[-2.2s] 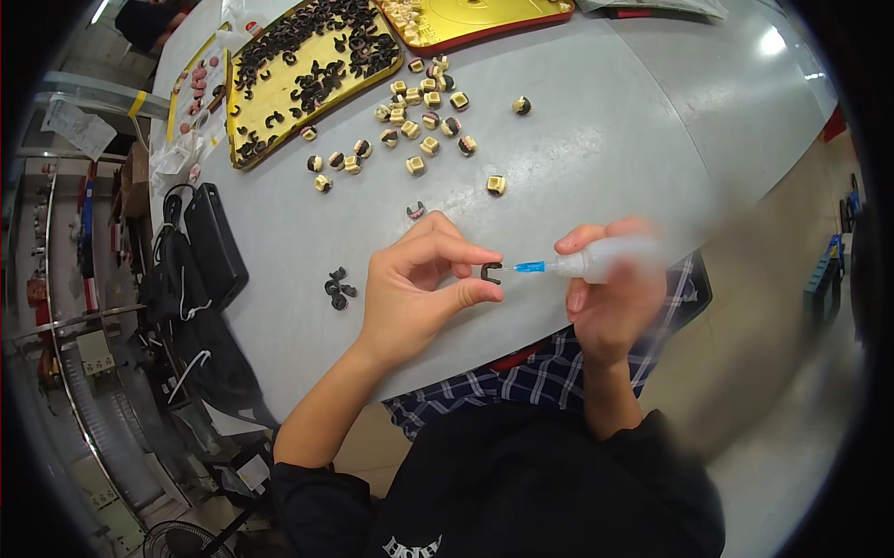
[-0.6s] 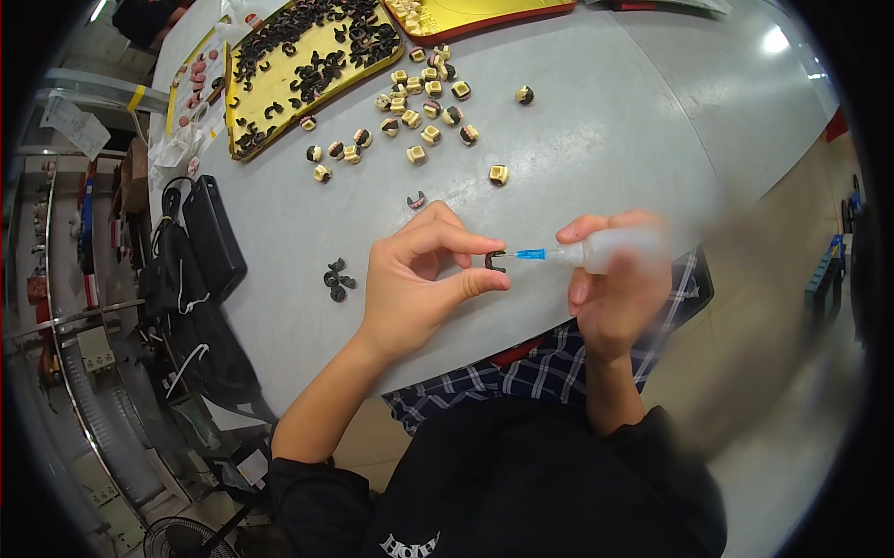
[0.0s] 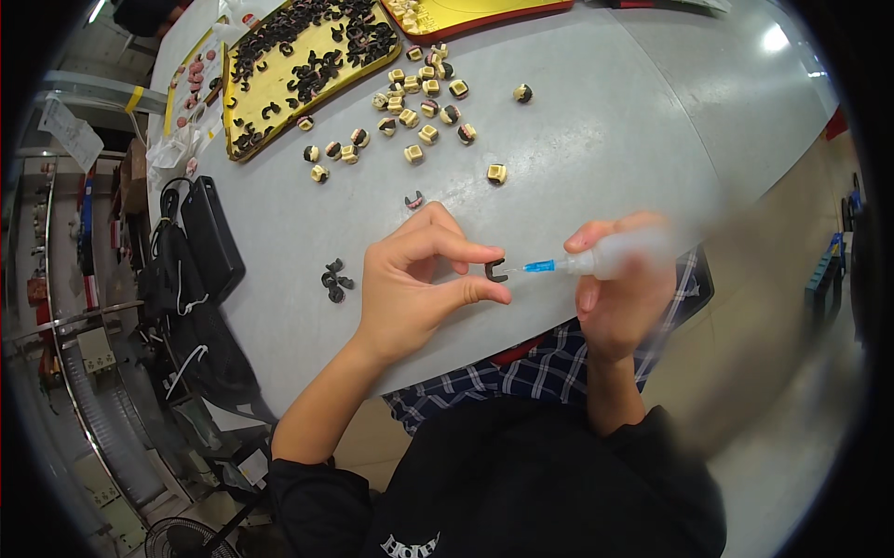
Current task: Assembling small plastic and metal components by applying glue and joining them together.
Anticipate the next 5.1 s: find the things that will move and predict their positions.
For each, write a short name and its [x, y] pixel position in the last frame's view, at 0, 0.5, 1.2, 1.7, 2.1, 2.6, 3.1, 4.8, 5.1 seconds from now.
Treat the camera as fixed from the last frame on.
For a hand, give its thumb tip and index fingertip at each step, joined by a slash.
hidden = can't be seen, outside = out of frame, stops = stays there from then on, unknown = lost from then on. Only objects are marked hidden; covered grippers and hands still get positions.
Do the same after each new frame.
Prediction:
glue bottle with blue nozzle: [615, 255] [614, 257] [605, 160] [579, 165] stops
black C-shaped piece: [493, 271] [493, 272] [478, 260] [464, 231] [456, 233] [452, 237] hidden [453, 239] [456, 228]
handful of cream plastic pieces: hidden hidden hidden hidden hidden outside outside [636, 129] [636, 129]
left hand: [505, 298]/[498, 258] [504, 304]/[495, 260] [489, 288]/[480, 248] [480, 260]/[470, 223] [467, 253]/[456, 220] [466, 261]/[455, 220] unknown
right hand: [647, 252]/[624, 225] [642, 252]/[618, 229] [605, 171]/[628, 139] [656, 51]/[650, 34] outside outside outside [704, 160]/[697, 107] [554, 247]/[546, 210]

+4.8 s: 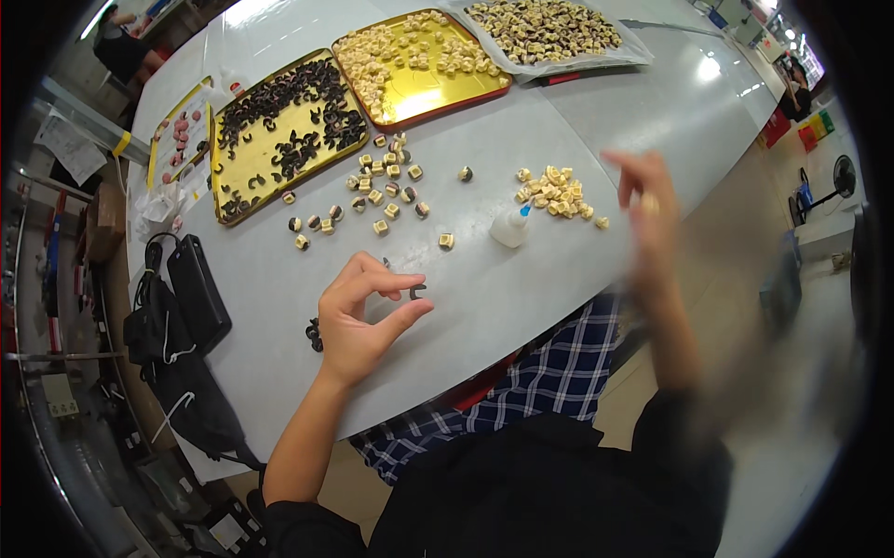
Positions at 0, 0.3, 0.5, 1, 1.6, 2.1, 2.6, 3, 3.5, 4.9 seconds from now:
black C-shaped piece: [416, 292] [418, 284] [416, 282] [414, 282] [426, 305] [426, 311] [443, 327] [459, 315] [465, 332] hidden
cream plastic figure head: hidden [490, 279] [483, 277] [467, 282] [461, 308] [439, 310] [452, 329] [462, 324] [461, 342] hidden
left hand: [427, 308]/[419, 283] [426, 303]/[420, 278] [425, 298]/[417, 272] [426, 301]/[414, 272] [438, 330]/[431, 293] [439, 337]/[432, 296] [449, 348]/[442, 304] [448, 337]/[444, 303] [454, 345]/[457, 322] [287, 238]/[289, 212]
right hand: [610, 207]/[602, 167] [497, 294]/[488, 265] [482, 293]/[479, 262] [478, 296]/[477, 287] [461, 320]/[476, 301] [447, 325]/[457, 308] [455, 337]/[446, 292] [462, 333]/[458, 269] [465, 348]/[455, 278] [382, 278]/[400, 200]

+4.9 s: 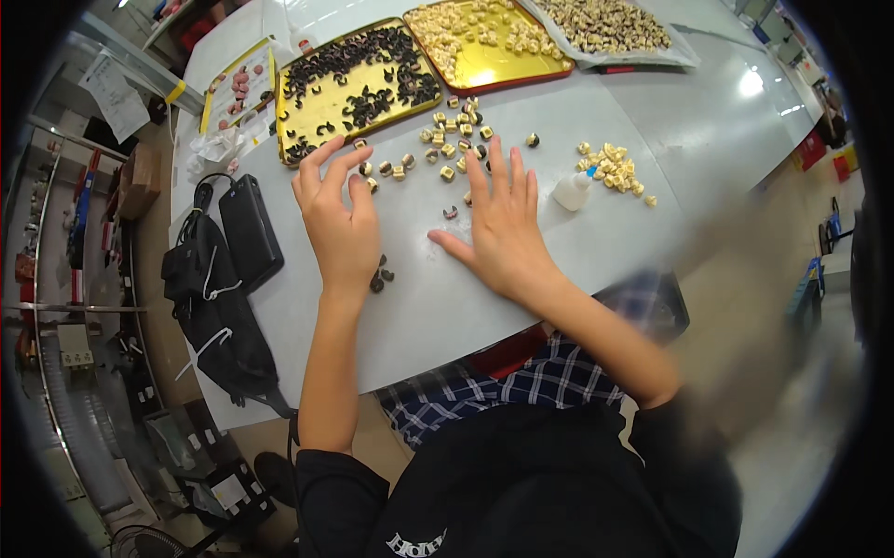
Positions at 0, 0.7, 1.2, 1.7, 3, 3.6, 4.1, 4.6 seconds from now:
glue bottle with blue nozzle: [573, 191] [573, 191] [573, 191] [573, 191] [591, 190] [584, 238] stops
cluster of assembled black-and-cream pieces: [455, 134] [455, 134] [440, 124] [450, 131] stops
black C-shaped piece: [450, 212] [450, 212] [450, 212] [416, 248] [476, 242] [482, 281] [477, 294] hidden
left hand: [361, 177]/[367, 152] [341, 167]/[342, 152] [376, 175]/[374, 154] [398, 242]/[388, 230] [486, 233]/[487, 219] [507, 258]/[500, 241] [507, 275]/[498, 250] unknown
right hand: [445, 228]/[473, 154] [428, 257]/[422, 215] [423, 137]/[450, 82] [588, 218]/[624, 191] [611, 178]/[586, 172] [608, 223]/[580, 218] [604, 227]/[584, 226] [605, 227]/[585, 230]

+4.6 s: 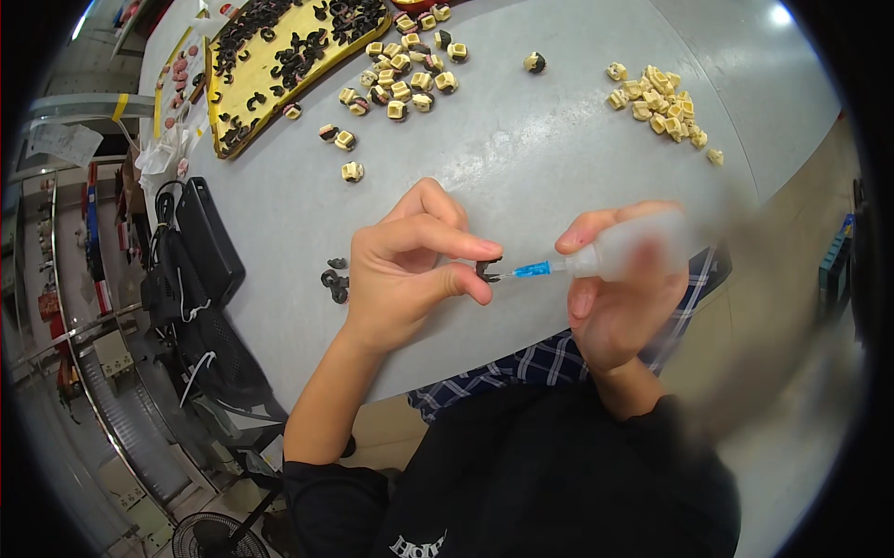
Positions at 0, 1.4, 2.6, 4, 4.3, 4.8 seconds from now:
glue bottle with blue nozzle: [627, 248] [662, 187] [598, 182] stops
black C-shaped piece: hidden [421, 224] [472, 277] [524, 297] [523, 324] [500, 301]
cream plastic figure head: hidden hidden [550, 323] [530, 312] [518, 341] [508, 310]
right hand: [662, 235]/[627, 219] [643, 197]/[674, 167] [554, 334]/[574, 326] [535, 323]/[563, 237] [523, 353]/[572, 248] [525, 315]/[552, 238]

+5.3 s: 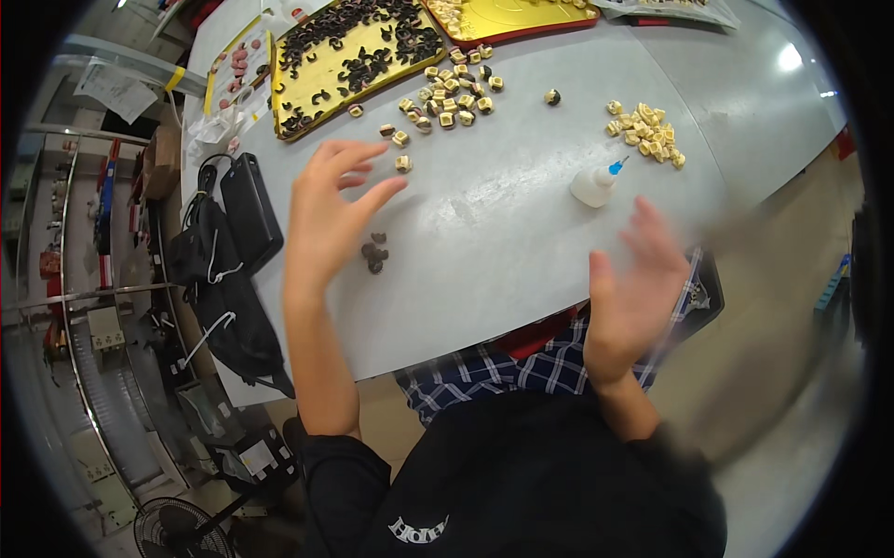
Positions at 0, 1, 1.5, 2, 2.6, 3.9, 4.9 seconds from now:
glue bottle with blue nozzle: [594, 186] [624, 192] [619, 206] [585, 210] [578, 200] stops
left hand: [397, 183]/[384, 147] [326, 139]/[345, 141] [256, 160]/[273, 147] [74, 366]/[73, 345] [81, 425]/[83, 405] [58, 435]/[57, 409] unknown
right hand: [597, 254]/[641, 216] [602, 198]/[618, 169] [611, 198]/[624, 164] [607, 214]/[644, 182] [378, 438]/[356, 361] [405, 464]/[403, 436] [489, 428]/[468, 408]

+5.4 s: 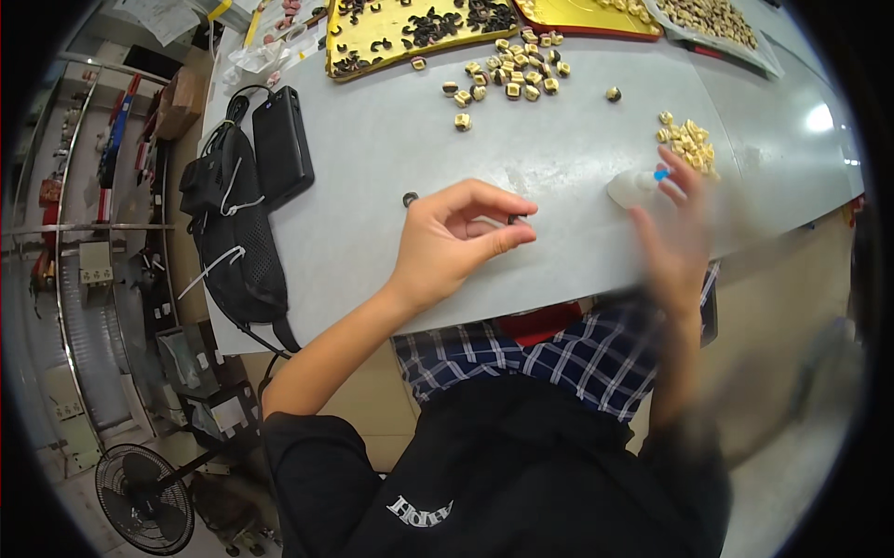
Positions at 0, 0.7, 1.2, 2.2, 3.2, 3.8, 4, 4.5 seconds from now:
glue bottle with blue nozzle: [631, 188] [644, 196] [645, 227] hidden hidden [660, 222] [655, 216] [623, 193]
black C-shaped piece: [514, 220] [525, 229] [527, 242] [531, 248] [534, 246] [527, 234] [514, 232] [506, 228]
left hand: [524, 231]/[524, 209] [526, 246]/[523, 201] [532, 273]/[504, 207] [533, 275]/[504, 217] [535, 271]/[512, 216] [527, 257]/[501, 204] [516, 253]/[493, 204] [508, 245]/[487, 199]
right hand: [653, 202]/[681, 162] [649, 197]/[637, 175] [686, 225]/[653, 200] unknown

